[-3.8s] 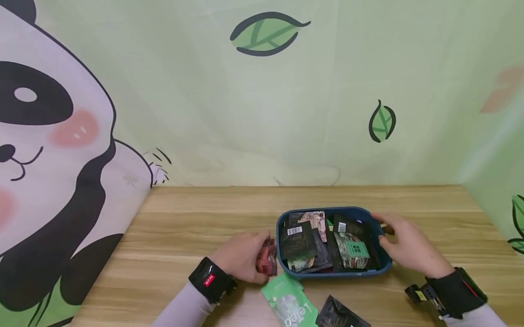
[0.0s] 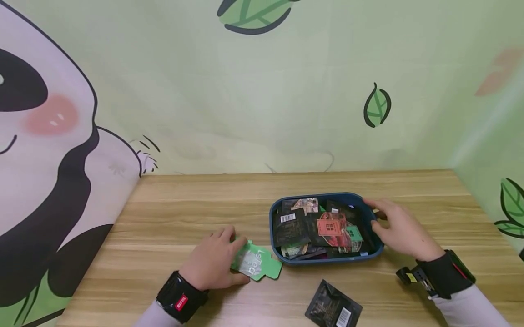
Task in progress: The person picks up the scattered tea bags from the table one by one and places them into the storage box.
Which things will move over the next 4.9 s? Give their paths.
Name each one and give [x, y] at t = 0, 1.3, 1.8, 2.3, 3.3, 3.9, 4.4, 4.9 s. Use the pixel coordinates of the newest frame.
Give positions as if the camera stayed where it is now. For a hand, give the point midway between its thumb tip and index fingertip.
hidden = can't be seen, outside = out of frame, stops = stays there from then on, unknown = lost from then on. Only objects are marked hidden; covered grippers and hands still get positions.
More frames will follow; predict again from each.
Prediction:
light green tea bag packet: [255, 262] [264, 219] [334, 223] [346, 225] [335, 228] stops
black tea bag packet with barcode: [333, 306] [333, 306] [333, 306] [333, 306] [333, 306] [346, 314] [343, 317] [334, 299]
left hand: [249, 254] [258, 216] [317, 218] [334, 215] [340, 294] [345, 310] [334, 308] [328, 285]

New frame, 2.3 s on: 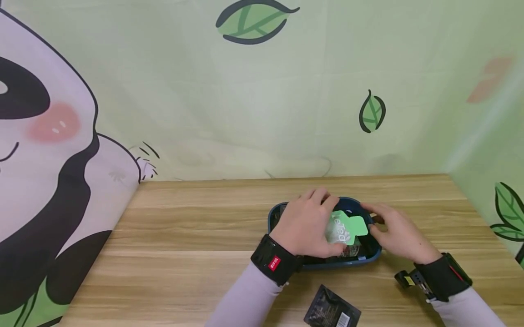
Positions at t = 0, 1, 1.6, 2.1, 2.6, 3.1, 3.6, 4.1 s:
light green tea bag packet: [343, 228] [332, 231] stops
black tea bag packet with barcode: [332, 309] [332, 309] [345, 318] [342, 321] [332, 303] [309, 223] [310, 225] [304, 225]
left hand: [332, 219] [339, 297] [344, 314] [333, 313] [326, 289] [302, 220] [310, 216] [290, 220]

